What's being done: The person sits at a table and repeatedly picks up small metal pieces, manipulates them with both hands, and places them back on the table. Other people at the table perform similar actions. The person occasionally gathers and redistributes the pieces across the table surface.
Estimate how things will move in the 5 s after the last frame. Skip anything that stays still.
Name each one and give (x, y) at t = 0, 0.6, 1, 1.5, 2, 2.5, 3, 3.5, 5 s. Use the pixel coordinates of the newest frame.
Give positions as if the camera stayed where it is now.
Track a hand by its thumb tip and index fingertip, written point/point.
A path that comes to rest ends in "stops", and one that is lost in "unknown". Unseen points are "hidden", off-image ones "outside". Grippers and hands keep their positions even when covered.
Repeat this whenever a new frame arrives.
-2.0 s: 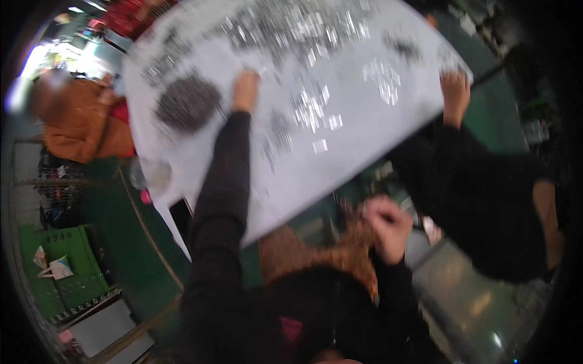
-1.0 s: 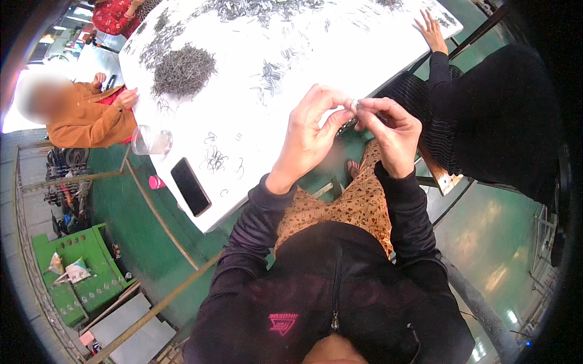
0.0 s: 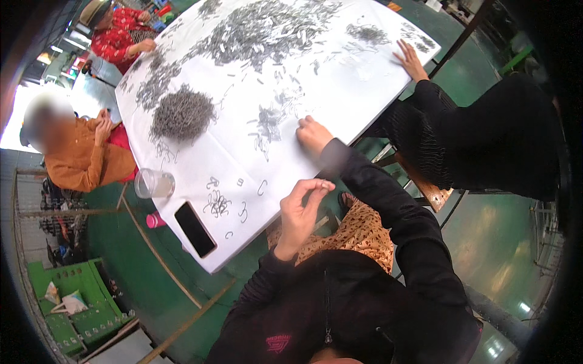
chain of metal hooks and clips: (329, 190) (323, 180) (335, 165) (340, 171) (343, 182) (352, 171) (396, 171) hidden hidden
left hand: (322, 188)/(323, 186) (319, 176)/(318, 173) (331, 174)/(330, 168) (240, 109)/(242, 106) (239, 102)/(241, 101) (348, 176)/(346, 170) (398, 174)/(397, 166) (408, 154)/(415, 145) (355, 166)/(360, 160)
right hand: (306, 139)/(304, 135) (325, 151)/(321, 144) (344, 163)/(341, 154) (348, 168)/(349, 160) (351, 178)/(348, 169) (357, 177)/(355, 165) (393, 182)/(395, 168) unknown

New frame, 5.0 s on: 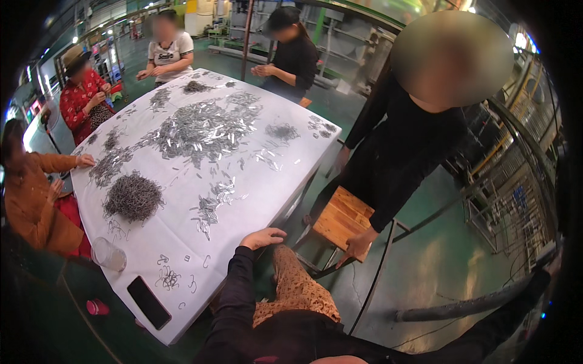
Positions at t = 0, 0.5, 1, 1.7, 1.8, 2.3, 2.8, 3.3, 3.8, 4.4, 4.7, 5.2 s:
left hand: (282, 241)/(286, 236) (283, 250)/(284, 244) (180, 330)/(183, 348) (167, 351)/outside (168, 353)/outside (177, 345)/(181, 362) (179, 345)/(177, 351) (167, 345)/(165, 349) (171, 345)/(169, 346) (170, 348)/(168, 347) (172, 347)/(170, 345) (156, 354)/(157, 358)

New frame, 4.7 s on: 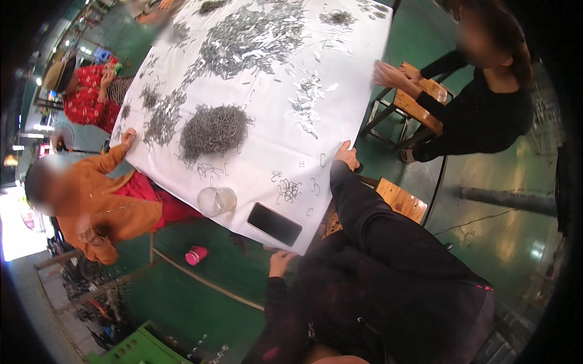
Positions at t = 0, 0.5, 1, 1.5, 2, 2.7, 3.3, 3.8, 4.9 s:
left hand: (295, 254)/(291, 254) (285, 269)/(285, 272) (266, 104)/(252, 103) (273, 101)/(252, 102) (263, 123)/(263, 124) (275, 123)/(273, 125) (320, 194)/(319, 199) (300, 181)/(297, 181) (260, 153)/(243, 158)
right hand: (348, 139)/(351, 151) (371, 135)/(370, 139) (360, 104)/(352, 103) (382, 83)/(373, 83) (329, 73)/(327, 77) (357, 78)/(351, 81) (348, 74)/(342, 78) (349, 80)/(338, 78) (225, 126)/(208, 114)

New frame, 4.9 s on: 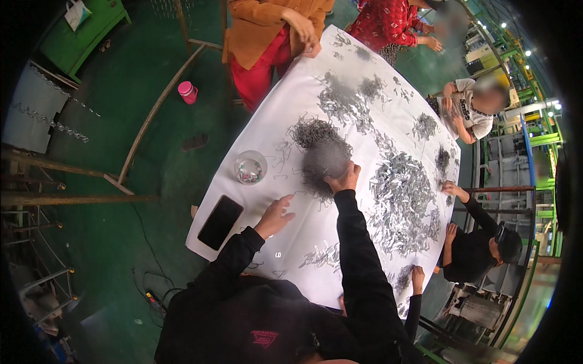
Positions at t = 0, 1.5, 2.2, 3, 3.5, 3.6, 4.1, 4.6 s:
large tangled clump of wire hooks: (323, 157) (385, 154) (390, 161) (382, 164) (363, 176) (371, 179) (388, 197) (341, 208)
left hand: (294, 215)/(291, 195) (318, 146)/(321, 140) (347, 149)/(347, 138) (336, 137)/(337, 134) (326, 140)/(324, 135) (318, 142)/(317, 133) (340, 177)/(345, 165) (321, 191)/(327, 187)
right hand: (326, 177)/(343, 163) (397, 168)/(412, 142) (403, 185)/(417, 156) (384, 184)/(402, 155) (367, 191)/(381, 169) (378, 199)/(396, 177) (398, 222)/(415, 201) (346, 225)/(361, 208)

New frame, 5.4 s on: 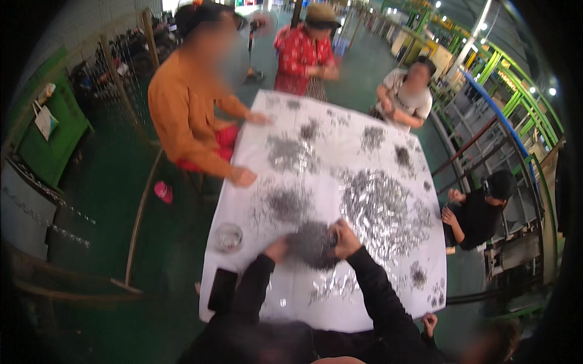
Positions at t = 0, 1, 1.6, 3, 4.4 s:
large tangled clump of wire hooks: (314, 245) (344, 224) (328, 240) (368, 225) (374, 217)
small bunch of wire hooks: (284, 202) (284, 202) (284, 202) (288, 187) (311, 186)
left hand: (297, 248)/(302, 235) (308, 207)/(328, 214) (294, 227)/(297, 223) (282, 184)/(282, 179) (308, 189)/(303, 182)
right hand: (325, 251)/(331, 237) (370, 236)/(370, 212) (348, 254)/(351, 236) (389, 242)/(400, 222) (392, 233)/(400, 214)

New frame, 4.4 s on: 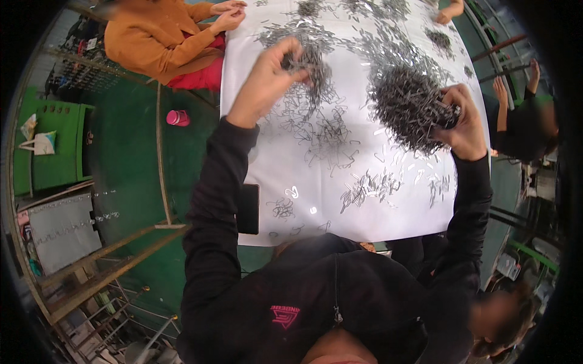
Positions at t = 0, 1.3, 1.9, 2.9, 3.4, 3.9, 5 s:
large tangled clump of wire hooks: (412, 107) (341, 124) (331, 117) (337, 116) stops
small bunch of wire hooks: (308, 69) (309, 151) (310, 156) stops
left hand: (309, 74)/(298, 65) (310, 165)/(320, 155) (314, 165)/(318, 162) (297, 168)/(289, 163) (293, 146)/(292, 146) (292, 157)/(292, 155) (294, 154)/(292, 150)
right hand: (436, 131)/(448, 107) (360, 131)/(363, 121) (355, 130)/(345, 99) (365, 187)/(367, 182) (366, 187)/(368, 178) (374, 184)/(377, 179) (389, 248)/(395, 239)

